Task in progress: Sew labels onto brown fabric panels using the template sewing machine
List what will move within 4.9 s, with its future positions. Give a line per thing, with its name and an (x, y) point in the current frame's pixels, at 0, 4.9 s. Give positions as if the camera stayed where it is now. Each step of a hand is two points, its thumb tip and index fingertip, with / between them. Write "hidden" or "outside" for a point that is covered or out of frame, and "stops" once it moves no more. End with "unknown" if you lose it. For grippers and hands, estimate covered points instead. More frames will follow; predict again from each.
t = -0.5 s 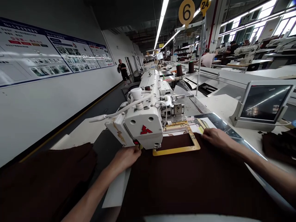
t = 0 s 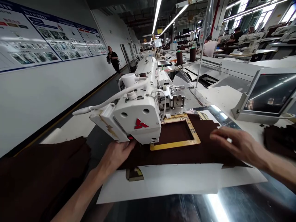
large brown fabric panel: (178, 143) (168, 137)
right hand: (212, 137)/(209, 136) (206, 163)/(204, 143)

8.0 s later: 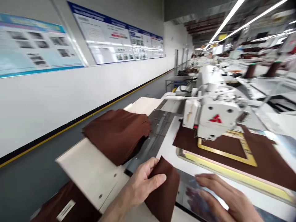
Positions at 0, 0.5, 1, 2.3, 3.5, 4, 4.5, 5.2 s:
small brown fabric piece with white label: (163, 190) (183, 199) (180, 203) (188, 215) outside outside outside (190, 221)
left hand: (166, 174)/(165, 172) (191, 181)/(195, 178) (189, 181)/(193, 185) (192, 185)/(191, 191) (195, 188)/(194, 196) (197, 190)/(197, 199) (199, 193)/(199, 202) (192, 183)/(191, 191)
right hand: (205, 192)/(196, 180) (199, 164)/(200, 172) (194, 175)/(194, 181) (196, 191)/(197, 196) (205, 196)/(202, 201) (209, 199)/(207, 205) (211, 200)/(209, 205) (224, 214)/(222, 221)

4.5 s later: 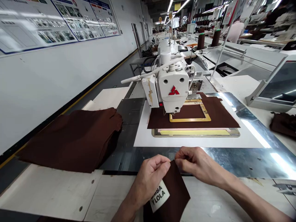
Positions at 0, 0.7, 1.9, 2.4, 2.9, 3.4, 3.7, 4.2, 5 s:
small brown fabric piece with white label: (167, 193) (163, 191) (152, 183) (159, 184) (158, 181) (152, 173) (154, 175) (179, 192) (165, 175)
left hand: (170, 162)/(172, 169) (163, 158)/(165, 163) (146, 153)/(147, 153) (151, 153)/(151, 152) (146, 153)/(147, 152) (142, 152)/(142, 153) (143, 150)/(143, 151) (177, 174)/(173, 172) (159, 148)/(156, 156)
right hand: (180, 163)/(179, 167) (190, 167)/(189, 172) (217, 148)/(217, 155) (178, 172)/(181, 176) (192, 169)/(197, 179) (225, 148)/(223, 152) (206, 153)/(199, 157) (179, 164)/(184, 173) (183, 162)/(188, 175)

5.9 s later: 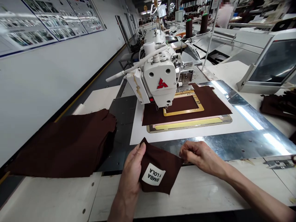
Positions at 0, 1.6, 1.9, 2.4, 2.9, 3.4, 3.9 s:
small brown fabric piece with white label: (159, 168) (141, 156) (145, 158) (159, 153) (163, 151) stops
left hand: (145, 144)/(146, 142) (118, 145)/(120, 139) (113, 149)/(117, 142) (145, 147)/(139, 137) (178, 156)/(179, 141) stops
right hand: (186, 152)/(186, 157) (196, 155)/(192, 135) (184, 166)/(185, 178) (197, 153)/(196, 165) (274, 137)/(266, 146) (199, 143)/(204, 152) (199, 158)/(197, 163)

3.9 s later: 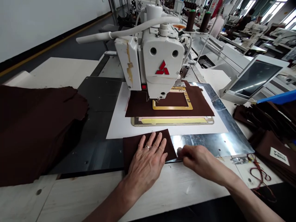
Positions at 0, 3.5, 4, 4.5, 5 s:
small brown fabric piece with white label: (148, 150) (173, 146) (187, 157) (187, 157) (184, 157)
left hand: (166, 155)/(168, 139) (176, 141)/(171, 142) (171, 136)/(168, 140) (166, 133)/(165, 135) (168, 140)/(168, 138)
right hand: (185, 158)/(184, 162) (178, 144)/(183, 149) (180, 140)/(187, 146) (181, 139)/(189, 145) (174, 138)/(174, 143)

